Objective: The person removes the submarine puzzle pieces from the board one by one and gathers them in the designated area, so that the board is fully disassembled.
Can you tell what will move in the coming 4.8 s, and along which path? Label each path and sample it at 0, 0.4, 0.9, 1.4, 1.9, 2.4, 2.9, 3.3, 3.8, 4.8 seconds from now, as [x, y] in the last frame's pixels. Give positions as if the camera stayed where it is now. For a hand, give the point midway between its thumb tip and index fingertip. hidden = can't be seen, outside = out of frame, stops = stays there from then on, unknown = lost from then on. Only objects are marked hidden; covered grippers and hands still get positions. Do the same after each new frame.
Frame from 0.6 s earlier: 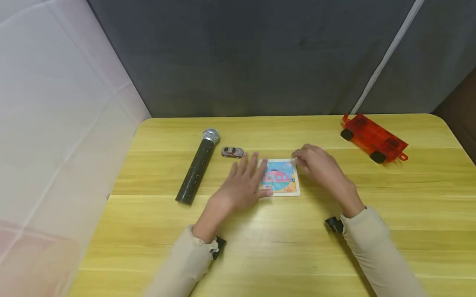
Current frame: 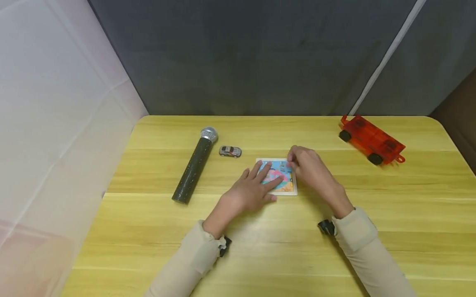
light blue corner puzzle piece: [286, 167] [307, 167] [334, 167] stops
blue edge puzzle piece: [276, 166] [276, 166] [276, 166] [276, 166] [274, 164] [317, 166] stops

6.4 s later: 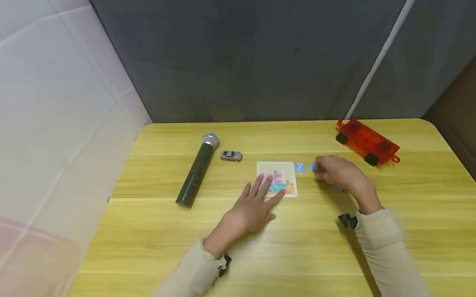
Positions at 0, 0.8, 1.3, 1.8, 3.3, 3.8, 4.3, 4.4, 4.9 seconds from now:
pink puzzle piece: [277, 177] [275, 177] [319, 183] hidden [318, 180] stops
pink and blue edge puzzle piece: [266, 179] [266, 179] [266, 179] [266, 179] [270, 177] [303, 178] [296, 178] stops
right hand: [297, 175] [268, 174] [308, 177] unknown

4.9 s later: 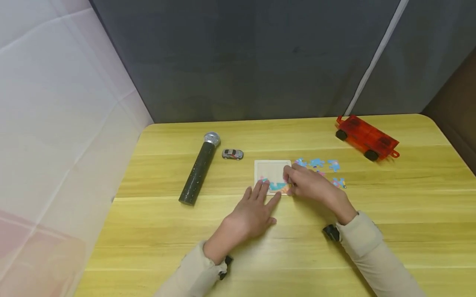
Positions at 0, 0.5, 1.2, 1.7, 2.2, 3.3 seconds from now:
orange corner puzzle piece: [286, 187] [323, 197] [349, 200] [349, 199] [349, 199] hidden
left hand: [268, 205] [263, 199] stops
right hand: [276, 186] [306, 189] [341, 191] [274, 185] [271, 186] unknown

